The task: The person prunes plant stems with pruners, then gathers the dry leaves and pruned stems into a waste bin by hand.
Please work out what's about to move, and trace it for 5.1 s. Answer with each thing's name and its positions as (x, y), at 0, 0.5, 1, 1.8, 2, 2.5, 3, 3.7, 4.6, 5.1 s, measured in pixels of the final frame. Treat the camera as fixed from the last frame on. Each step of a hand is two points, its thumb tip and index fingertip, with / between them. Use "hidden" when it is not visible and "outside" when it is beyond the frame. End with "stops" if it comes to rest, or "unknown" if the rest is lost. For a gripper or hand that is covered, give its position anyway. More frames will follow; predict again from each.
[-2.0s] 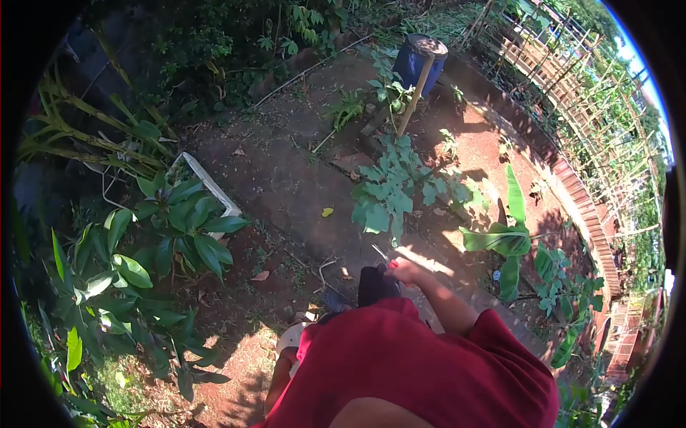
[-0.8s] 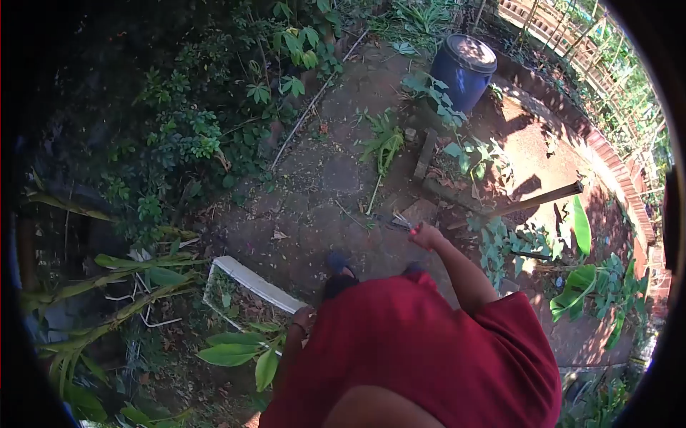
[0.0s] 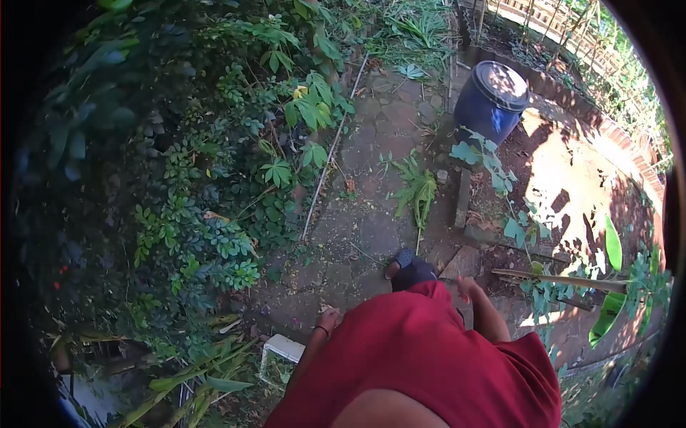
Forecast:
red-handled pruners: (454, 281) (439, 173) (444, 215) (442, 52) (437, 45) (455, 58) (442, 30) (412, 22) (405, 37) (406, 32)
long white stick: hidden hidden hidden hidden hidden hidden hidden (339, 16) (331, 32) (329, 40)
left hand: (337, 310)/(339, 313) (328, 243)/(329, 247) (342, 137)/(341, 140) (354, 98)/(351, 101) (369, 76)/(367, 79) (381, 23)/(381, 26) (380, 28)/(380, 30) (363, 25)/(362, 27) (330, 30)/(333, 29) (328, 34)/(332, 31)
right hand: (451, 282)/(452, 288) (434, 178)/(443, 181) (440, 213)/(437, 225) (438, 52)/(445, 58) (435, 44)/(440, 48) (446, 57)/(448, 62) (439, 29)/(441, 33) (410, 21)/(411, 23) (402, 37)/(403, 38) (403, 32)/(406, 34)

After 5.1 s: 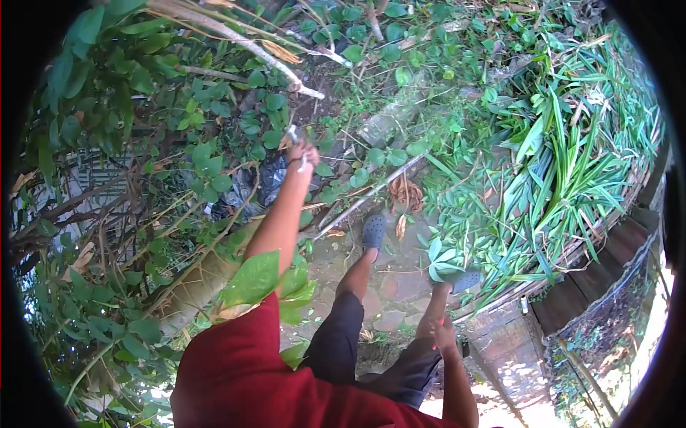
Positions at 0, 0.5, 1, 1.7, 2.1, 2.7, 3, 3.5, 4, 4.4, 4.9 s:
red-handled pruners: (439, 322) (436, 331) (451, 321) (480, 334) (477, 318) (469, 285) (470, 278) (475, 273) (481, 277) (492, 283) (496, 284)
long white stick: (299, 148) (311, 167) (387, 224) (478, 249) stops
left hand: (299, 136)/(301, 144) (313, 166)/(317, 169) (409, 242)/(413, 246) (472, 286)/(465, 270) (448, 261)/(440, 269) (421, 228)/(427, 226) (390, 223)/(394, 224) (410, 237)/(405, 247) (416, 204)/(421, 213) (239, 59)/(250, 66) (192, 16)/(201, 13)
right hand: (433, 320)/(437, 320) (427, 330)/(428, 326) (445, 320)/(448, 317) (474, 334)/(478, 334) (471, 318)/(476, 318) (459, 288)/(468, 286) (461, 280)/(470, 279) (465, 276)/(476, 273) (472, 279)/(484, 275) (483, 286)/(495, 283) (488, 287)/(500, 284)

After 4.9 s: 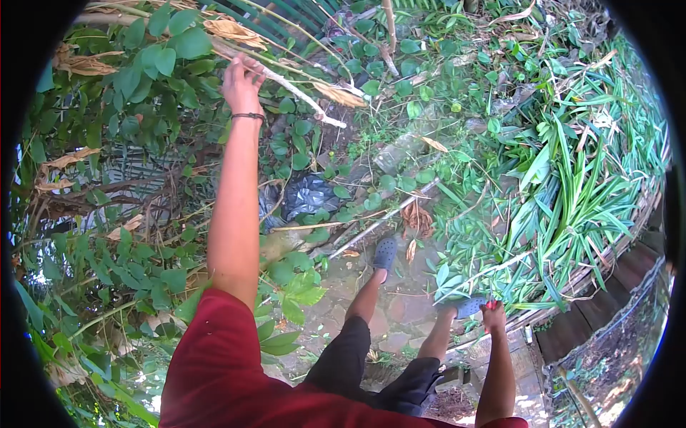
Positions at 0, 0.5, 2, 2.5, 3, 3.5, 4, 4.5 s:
red-handled pruners: (491, 304) (487, 314) (483, 303) (480, 310) (500, 316) (525, 344) (461, 290) (460, 276)
thin twig with dry leaf: (311, 81) (333, 183) hidden hidden hidden hidden hidden hidden
left hand: (235, 60)/(241, 55) (342, 143)/(345, 138) (421, 236)/(423, 233) (416, 247)/(418, 244) (418, 285)/(419, 281) (391, 201)/(391, 202) (392, 117)/(374, 119) (397, 126)/(388, 130)
right hand: (482, 306)/(495, 305) (479, 316)/(493, 313) (476, 304)/(488, 304) (473, 313)/(485, 311) (494, 319)/(506, 315) (516, 345)/(525, 345) (453, 289)/(463, 290) (452, 273)/(463, 273)

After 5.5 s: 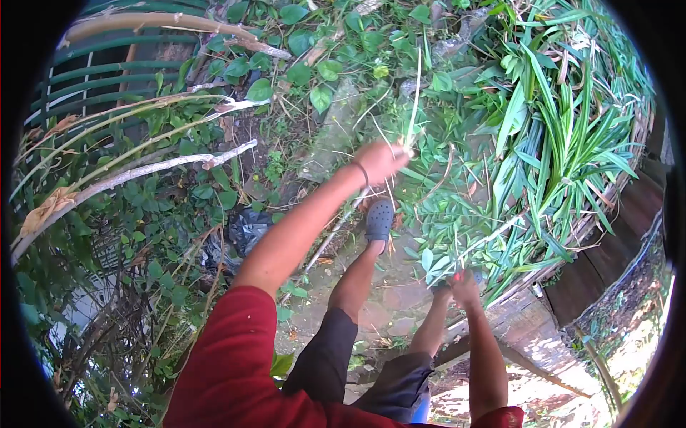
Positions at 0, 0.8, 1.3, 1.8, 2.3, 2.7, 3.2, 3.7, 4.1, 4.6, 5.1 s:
red-handled pruners: (458, 275) (462, 277) (467, 278) (462, 273) (464, 271) (463, 276) (459, 272) (461, 270) (461, 263) (457, 263) (451, 248)
bunch of thin stems and weeds: (401, 139) (353, 132) (395, 180) (318, 137) (311, 152) (326, 150) (339, 156) (328, 154) (338, 178) (288, 146) (290, 155)
left hand: (406, 154)/(400, 156) (353, 150)/(344, 133) (395, 201)/(390, 194) (312, 143)/(304, 120) (301, 163)/(298, 157) (318, 161)/(319, 146) (309, 176)/(331, 157) (319, 168)/(316, 164) (340, 199)/(332, 202) (289, 166)/(273, 161) (284, 187)/(277, 171)
right hand: (449, 278)/(463, 273) (453, 281)/(469, 273) (461, 282)/(475, 274) (455, 277)/(469, 270) (458, 275)/(471, 268) (458, 279)/(472, 271) (454, 276)/(468, 266) (455, 274)/(468, 263) (454, 269)/(468, 259) (450, 268)/(463, 261) (444, 253)/(458, 245)

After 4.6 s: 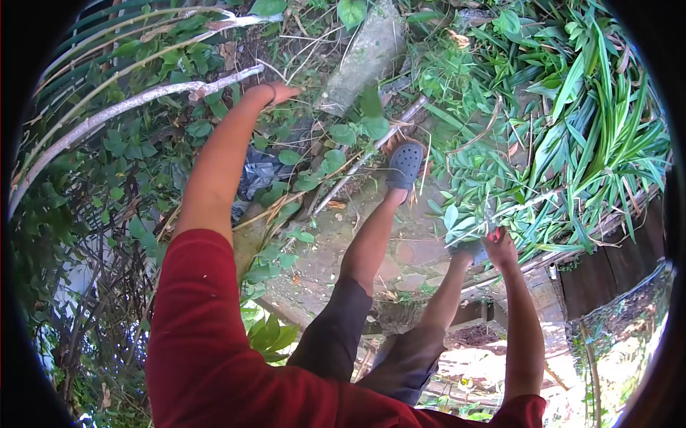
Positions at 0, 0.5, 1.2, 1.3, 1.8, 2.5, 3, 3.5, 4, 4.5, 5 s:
red-handled pruners: (493, 233) (491, 216) (494, 214) (494, 213) (501, 235) (507, 264) (510, 259) (517, 254) (525, 273) (524, 236) (532, 237)
curved dry tan stalk: (486, 131) (486, 131) (486, 131) (486, 131) (486, 131) (486, 131) (486, 131) (486, 131) (486, 131) (498, 155) (518, 171)
bunch of thin stems and weeds: (302, 73) (304, 84) (302, 83) (308, 86) (591, 181) (524, 168) stops
left hand: (303, 94)/(282, 89) (295, 119)/(287, 101) (300, 96)/(285, 105) (309, 91)/(300, 109) (572, 232)/(559, 222) (515, 240)/(514, 216) (449, 183)/(443, 167) (465, 163)/(457, 135) (478, 134)/(465, 102) (498, 180)/(488, 154) (512, 187)/(503, 167)
right hand: (485, 238)/(499, 232) (483, 221)/(498, 214) (486, 219)/(501, 211) (485, 217)/(499, 210) (475, 258)/(484, 247) (502, 273)/(513, 266) (505, 263)/(513, 262) (513, 254)/(518, 256) (533, 259)/(527, 263) (523, 233)/(520, 235) (531, 231)/(534, 230)

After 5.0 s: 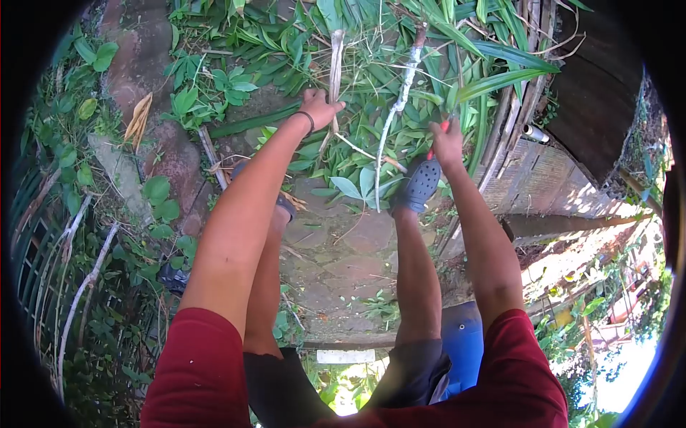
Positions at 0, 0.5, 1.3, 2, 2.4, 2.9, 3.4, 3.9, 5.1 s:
red-handled pruners: (443, 127) (416, 96) (368, 131) (347, 119) (319, 33) (288, 61) (286, 53) (297, 89) (288, 110)
long white stick: (397, 107) (407, 101) (351, 119) (289, 162) (253, 180) (247, 164) (242, 162) (258, 127) (290, 106)
curved dry tan stalk: (334, 80) (332, 66) (295, 108) (214, 156) (194, 168) (197, 160) (191, 155) (245, 92) (241, 82)
left hand: (344, 104)/(323, 94) (342, 90)/(333, 87) (341, 147)/(339, 132) (305, 167)/(304, 159) (260, 176)/(259, 173) (254, 162)/(254, 159) (248, 156)/(249, 154) (263, 125)/(261, 123) (274, 93)/(295, 92)
right hand: (430, 122)/(441, 116) (404, 99)/(417, 100) (347, 135)/(355, 120) (331, 140)/(346, 121) (309, 45)/(328, 13) (286, 66)/(293, 32) (285, 67)/(293, 49) (289, 103)/(302, 94) (282, 112)/(287, 109)

